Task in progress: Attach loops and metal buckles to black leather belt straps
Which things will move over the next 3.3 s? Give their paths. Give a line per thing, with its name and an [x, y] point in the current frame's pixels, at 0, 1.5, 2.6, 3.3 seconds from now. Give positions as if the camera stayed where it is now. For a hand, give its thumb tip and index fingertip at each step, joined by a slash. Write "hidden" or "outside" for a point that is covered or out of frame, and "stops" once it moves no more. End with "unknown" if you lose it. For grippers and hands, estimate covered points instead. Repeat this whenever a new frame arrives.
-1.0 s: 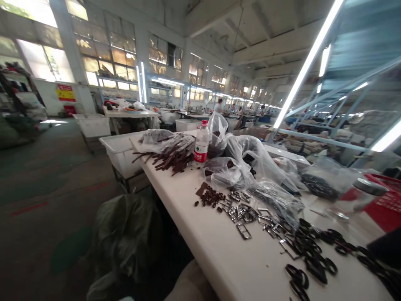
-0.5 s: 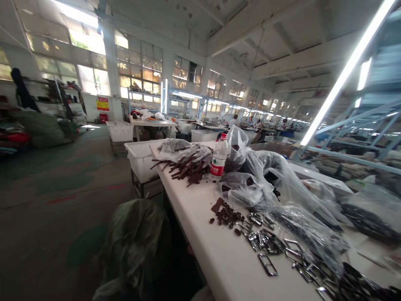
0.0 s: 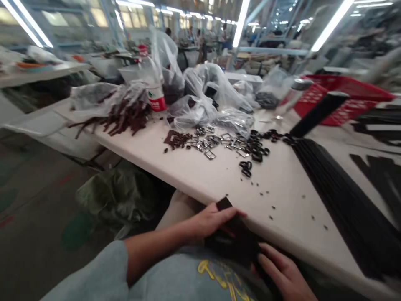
black leather belt strap: [237, 227] [251, 221] [295, 216] [273, 199]
left hand: [241, 213]/[247, 219] [245, 203]/[243, 196] [252, 157]/[242, 156] [245, 178]/[243, 181]
right hand: [255, 250]/[250, 250] [245, 224]/[249, 213] [291, 220]/[291, 214] [271, 201]/[274, 199]

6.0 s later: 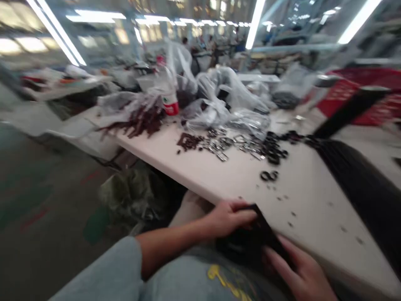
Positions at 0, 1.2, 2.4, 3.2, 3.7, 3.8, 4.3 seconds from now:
black leather belt strap: [260, 232] [271, 234] [266, 231] [272, 234] [274, 225] [273, 223] [270, 218]
metal buckle: [222, 156] [222, 156] [222, 156] [224, 159] [234, 158] [235, 163] [253, 185]
black belt loop: hidden [243, 179] [249, 189] stops
left hand: [247, 205]/[246, 198] [249, 185]/[249, 181] [241, 185]/[241, 184] [222, 159]/[222, 160] [233, 157]/[226, 159] [238, 161]/[230, 162] [252, 180]/[240, 179]
right hand: [264, 247]/[261, 240] [273, 245]/[273, 259] [267, 234]/[264, 226] [270, 238]/[270, 228] [273, 230]/[272, 219] [271, 227]/[270, 217] [271, 225]/[269, 214]

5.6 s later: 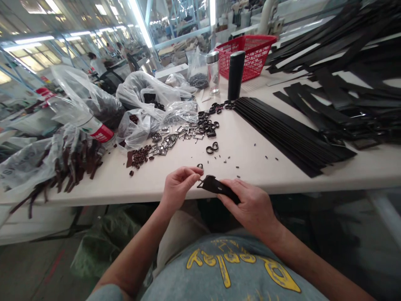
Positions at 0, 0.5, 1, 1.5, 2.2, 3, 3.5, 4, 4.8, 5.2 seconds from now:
black leather belt strap: [218, 187] [220, 187] [211, 184] [207, 185] [213, 190] [227, 217] [249, 216] [248, 165] [249, 158] [244, 156]
metal buckle: [202, 183] [217, 186] [216, 195] [215, 198] [217, 193] [225, 209] [237, 202] [250, 194] stops
left hand: [200, 174]/[196, 181] [212, 186]/[207, 192] [215, 191]/[210, 194] [215, 191]/[199, 171] [212, 190]/[210, 191] [225, 217]/[223, 212] [247, 225]/[251, 232] [253, 202]/[248, 205] [253, 196]/[250, 202] [254, 202]/[254, 203]
right hand: [222, 193]/[218, 184] [220, 195]/[220, 192] [220, 200]/[220, 207] [215, 203]/[219, 212] [218, 197]/[226, 211] [234, 214]/[244, 225] [248, 196]/[250, 206] [242, 204]/[232, 191] [249, 183]/[233, 186] [247, 181]/[237, 185]

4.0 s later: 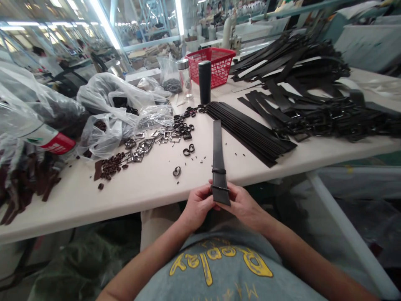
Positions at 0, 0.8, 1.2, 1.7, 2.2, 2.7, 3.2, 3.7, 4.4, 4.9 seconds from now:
black leather belt strap: [219, 163] [219, 156] [216, 155] [212, 159] [215, 158] [211, 159] [210, 159] [205, 157] [212, 158] [198, 168]
metal buckle: [221, 189] [221, 190] [222, 189] [219, 196] [221, 195] [215, 196] hidden hidden [222, 197] [218, 199]
black belt loop: [177, 171] [177, 171] [177, 171] [177, 171] [177, 171] [192, 172] [209, 178] [214, 186] [220, 179] hidden
left hand: [225, 195]/[222, 200] [225, 191]/[225, 197] [226, 196]/[227, 197] [195, 165]/[199, 163] [178, 175]/[177, 176] [190, 174]/[191, 179] [207, 181]/[203, 179] [214, 191]/[215, 187] [202, 175]/[203, 173] [205, 169]/[215, 172]
right hand: [216, 200]/[208, 188] [221, 180]/[209, 184] [219, 177]/[212, 182] [215, 182]/[209, 190] [217, 182]/[212, 189] [211, 184]/[209, 192] [211, 186]/[209, 194] [211, 193]/[212, 202] [219, 182]/[214, 191] [212, 189]/[214, 200]

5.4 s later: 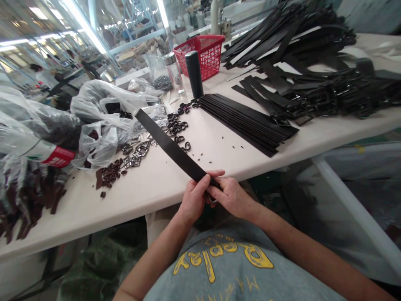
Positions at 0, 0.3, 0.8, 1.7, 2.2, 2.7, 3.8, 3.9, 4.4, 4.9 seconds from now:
black leather belt strap: [179, 154] [185, 173] [258, 78] [275, 85] [284, 73] [279, 89] hidden hidden hidden hidden
black leather belt strap: hidden hidden hidden hidden hidden hidden [223, 110] [222, 132] [211, 185] [192, 194]
left hand: [209, 176]/[218, 175] [207, 188]/[216, 178] [176, 174]/[182, 170] unknown
right hand: [202, 188]/[205, 194] [202, 202]/[201, 199] [274, 105]/[277, 115] [279, 92]/[285, 86] [291, 68]/[297, 65] [300, 72]/[296, 73] [242, 114]/[248, 109] [240, 135]/[245, 124] [245, 194]/[243, 183] [196, 201]/[194, 187]

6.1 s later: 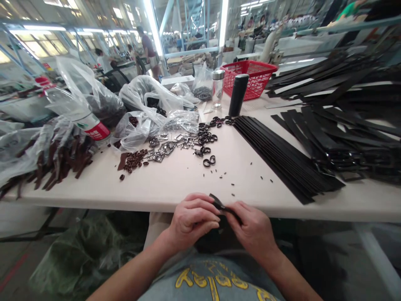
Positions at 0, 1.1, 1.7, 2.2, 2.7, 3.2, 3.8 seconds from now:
black leather belt strap: [221, 206] [234, 178] [227, 179] [224, 183] stops
black belt loop: [207, 162] [208, 167] [217, 173] [215, 176] hidden hidden [216, 183]
left hand: [216, 222]/[219, 227] [210, 172]/[212, 166] [217, 177]/[219, 165] [217, 179]/[219, 167] [218, 178]/[222, 167] [217, 184]/[223, 173] [216, 181]/[216, 177]
right hand: [228, 211]/[225, 212] [239, 183]/[239, 183] [233, 185]/[233, 188] [225, 191]/[229, 183] [231, 191]/[228, 193] [229, 192]/[227, 193] [228, 190]/[224, 186]

